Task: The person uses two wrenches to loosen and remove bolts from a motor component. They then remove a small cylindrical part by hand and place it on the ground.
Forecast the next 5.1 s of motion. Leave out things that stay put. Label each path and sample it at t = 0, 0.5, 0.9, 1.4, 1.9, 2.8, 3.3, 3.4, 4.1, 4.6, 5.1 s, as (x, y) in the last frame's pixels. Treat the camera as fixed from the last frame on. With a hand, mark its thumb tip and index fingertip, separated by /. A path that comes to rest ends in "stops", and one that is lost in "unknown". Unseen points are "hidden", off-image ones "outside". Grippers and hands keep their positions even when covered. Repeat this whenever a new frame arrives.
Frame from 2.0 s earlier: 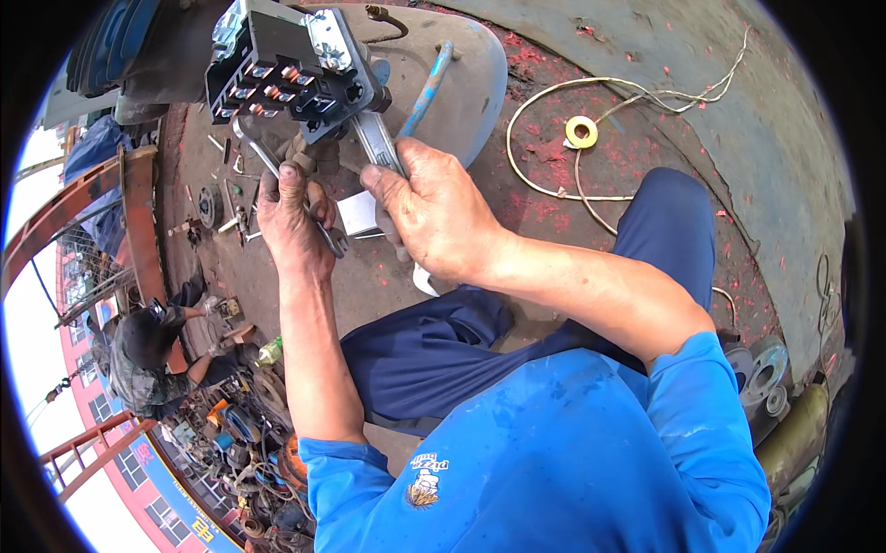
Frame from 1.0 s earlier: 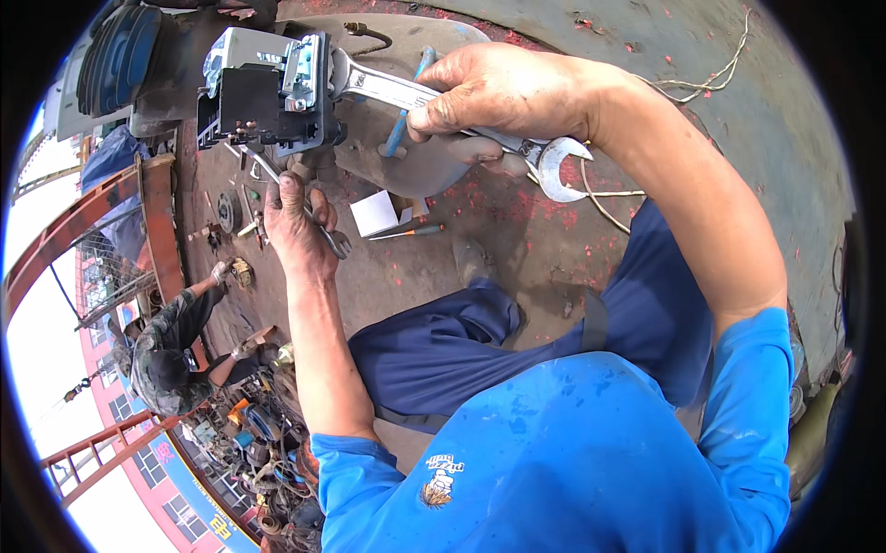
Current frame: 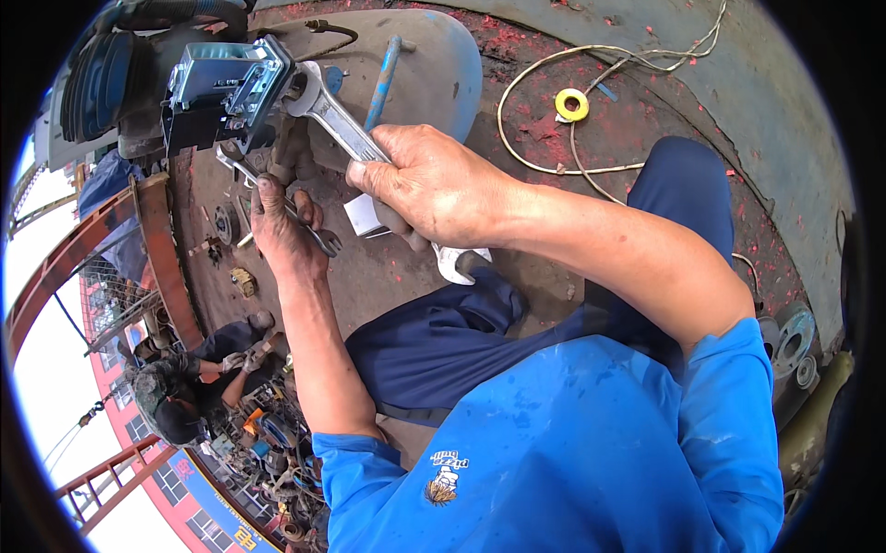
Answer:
large open-end wrench: (381, 169) (401, 104) (346, 176) (377, 171) (419, 99) (317, 172) (323, 173) (332, 179) (360, 187) (351, 190) (333, 175)
small open-end wrench: (280, 202) (274, 201) (277, 195) (279, 200) (278, 197) (261, 195) (259, 190) (258, 191) (271, 204) (260, 193) (270, 191)
black and silver pressure switch: (228, 94) (235, 98) (244, 76) (221, 87) (225, 85) (218, 86) (227, 69) (227, 69) (227, 69) (227, 69) (234, 75)
left hand: (259, 177)/(282, 151) (261, 178)/(278, 167) (267, 175)/(282, 168) (257, 183)/(270, 158) (257, 178)/(263, 154) (251, 199)/(277, 174) (249, 194)/(276, 169) (242, 191)/(271, 168) (234, 198)/(261, 172) (244, 198)/(276, 171) (261, 184)/(285, 168)
right hand: (355, 172)/(378, 191) (353, 107)/(376, 129) (317, 165)/(338, 179) (355, 176)/(380, 189) (361, 104)/(378, 129) (310, 186)/(337, 192) (318, 190)/(333, 192) (335, 204)/(353, 204) (360, 207)/(367, 202) (351, 206)/(363, 209) (314, 172)/(331, 187)

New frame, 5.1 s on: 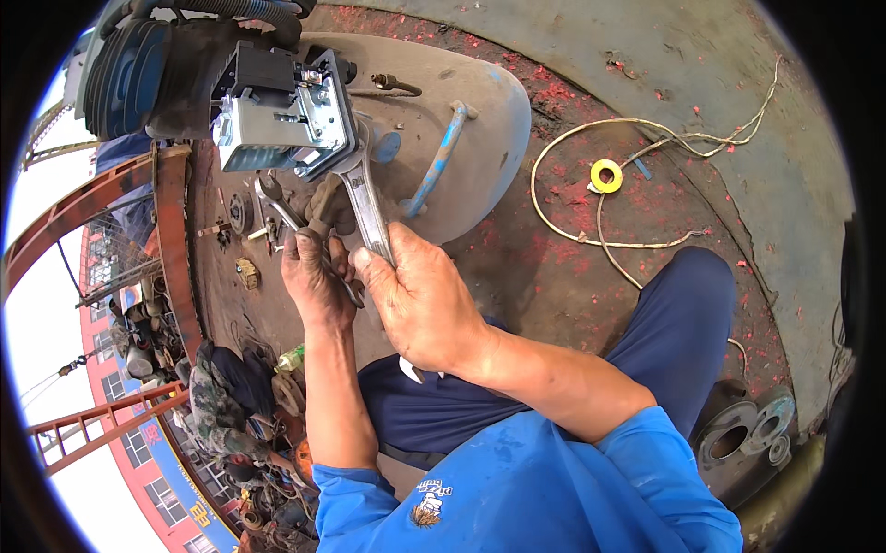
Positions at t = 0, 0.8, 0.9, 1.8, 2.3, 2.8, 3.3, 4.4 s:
large open-end wrench: (379, 252) (365, 255) (394, 266) (371, 253) (410, 247) (459, 228) (344, 267) (469, 214)
small open-end wrench: (305, 235) (305, 239) (306, 237) (305, 232) (312, 242) (316, 247) (287, 217) (318, 246)
black and silver pressure switch: (284, 113) (278, 106) (278, 106) (295, 98) (267, 97) (290, 103) (270, 132) (281, 137)
right hand: (361, 248)/(375, 260) (372, 278)/(388, 272) (393, 282)/(407, 275) (356, 258)/(373, 265) (400, 267)/(412, 272) (416, 231)/(443, 254) (333, 270)/(346, 258) (435, 219)/(451, 234)

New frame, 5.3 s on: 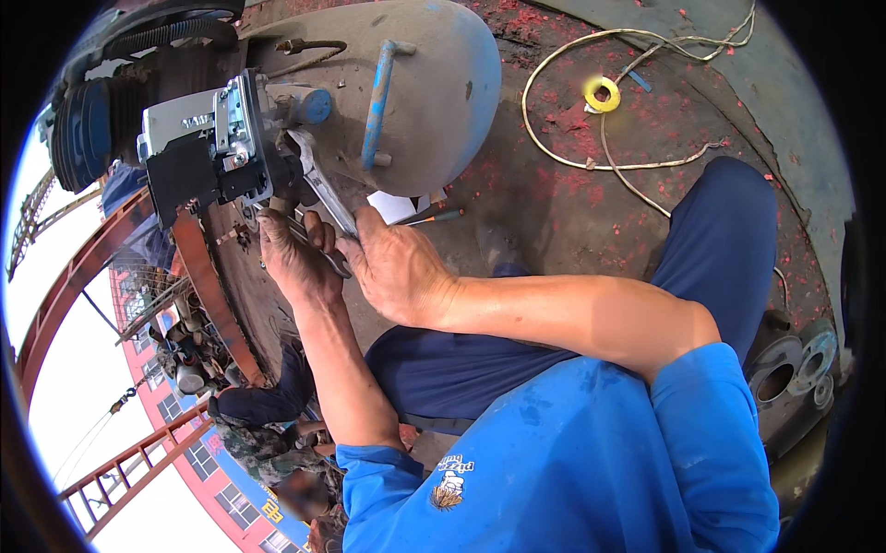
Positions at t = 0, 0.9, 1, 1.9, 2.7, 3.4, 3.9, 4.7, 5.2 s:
large open-end wrench: (346, 224) (366, 197) (347, 203) (406, 99) (359, 202) (337, 211) (407, 129) (382, 113) (383, 163)
small open-end wrench: (298, 232) (297, 227) (300, 228) (294, 222) (286, 218) (282, 219) (285, 220) (287, 213) (286, 211)
black and silver pressure switch: (215, 145) (223, 137) (226, 136) (226, 133) (244, 100) (257, 94) (224, 116) (248, 89) (246, 83)
left hand: (255, 215)/(284, 181) (261, 216)/(282, 184) (265, 215)/(285, 178) (262, 208)/(288, 174) (270, 209)/(293, 180) (270, 209)/(295, 180) (261, 209)/(284, 172) (274, 199)/(299, 178) (273, 198)/(297, 177)
right hand: (345, 240)/(367, 230) (336, 197)/(368, 213) (325, 209)/(353, 221) (367, 133)/(395, 148) (329, 204)/(353, 216) (323, 227)/(333, 226) (345, 153)/(380, 167) (346, 141)/(402, 149) (345, 176)/(382, 190)

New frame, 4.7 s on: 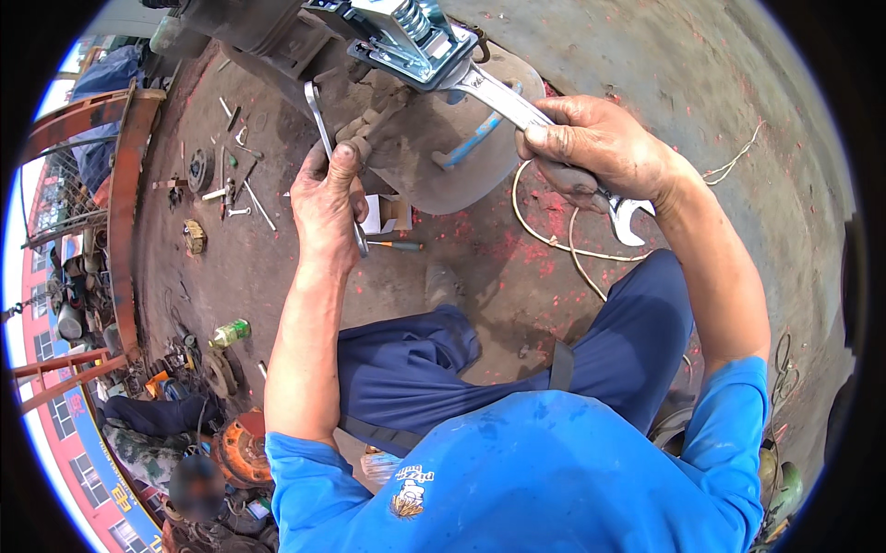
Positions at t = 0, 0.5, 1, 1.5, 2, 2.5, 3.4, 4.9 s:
large open-end wrench: (547, 135) (513, 167) (437, 186) (411, 185) (383, 171) (351, 166) (359, 153) (391, 212)
small open-end wrench: (335, 166) (336, 164) (332, 173) (329, 157) (294, 157) (316, 145) (314, 134) (344, 163)
black and silver pressure switch: (401, 35) (405, 24) (457, 8) (466, 2) (480, 10) (433, 17) (431, 13) (433, 6)
left hand: (346, 143)/(355, 141) (346, 142)/(354, 139) (337, 147)/(351, 136) (336, 145)/(352, 132) (301, 171)/(324, 154) (341, 190)/(328, 161) (322, 161)/(338, 140) (369, 158)/(377, 165)
right hand: (524, 137)/(525, 165) (485, 159)/(487, 187) (424, 176)/(429, 198) (396, 180)/(404, 188) (369, 188)/(380, 180) (330, 178)/(353, 184) (342, 169)/(355, 164) (362, 205)/(375, 236)

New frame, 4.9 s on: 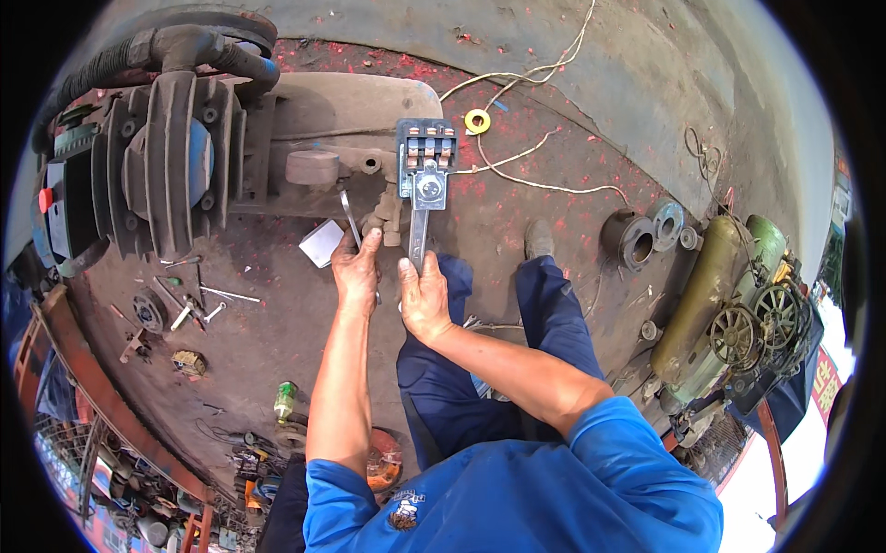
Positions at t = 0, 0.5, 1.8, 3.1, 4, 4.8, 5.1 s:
large open-end wrench: (417, 252) (407, 257) (472, 312) (527, 152) (489, 157) (504, 199) (500, 203)
small open-end wrench: (357, 241) (354, 243) (434, 339) (481, 221) stops
black and silver pressure switch: (426, 160) (425, 167) (429, 158) (429, 158) (429, 158) (447, 154) (443, 159)
left hand: (377, 230)/(374, 225) (376, 232)/(370, 227) (434, 319)/(448, 319) (488, 221)/(485, 224) (444, 220)/(432, 223) (498, 212)/(488, 183) (496, 211)/(481, 186)
right hand: (402, 261)/(414, 269) (391, 263)/(401, 269) (466, 335)/(468, 332) (555, 170)/(560, 155) (509, 165)/(498, 154) (505, 204)/(493, 203) (500, 204)/(497, 205)

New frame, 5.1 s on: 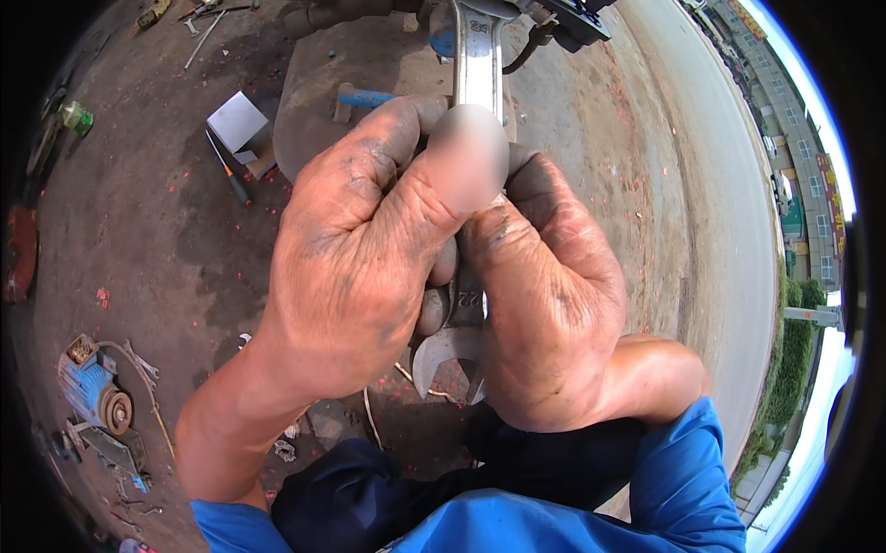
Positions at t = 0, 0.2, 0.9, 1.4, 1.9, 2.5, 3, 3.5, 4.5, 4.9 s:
large open-end wrench: (473, 194) (477, 179) (448, 132) (490, 152) (564, 237) (515, 237) (539, 214) (534, 213) (523, 212) (523, 212)
black and silver pressure switch: (570, 19) (564, 18) outside outside stops
bent metal tube with brass nut: (522, 58) (522, 58) (522, 58) (522, 58) (522, 58) (453, 76) (481, 75) (562, 67) (536, 66) (605, 63)
left hand: (491, 128)/(496, 140) (474, 123)/(484, 127) (449, 101)/(466, 126) (420, 108)/(441, 158) (535, 106)/(506, 71) (523, 46)/(465, 44) (539, 65)/(473, 51) (512, 86)/(498, 86) (482, 36)/(515, 26) (489, 21)/(533, 19)
right hand: (471, 193)/(461, 186) (459, 184)/(449, 179) (442, 189)/(423, 150) (454, 223)/(423, 194) (552, 268)/(556, 250) (522, 257)/(519, 248) (524, 228)/(522, 215) (543, 73)/(549, 54) (553, 73)/(549, 59) (562, 76)/(546, 46)

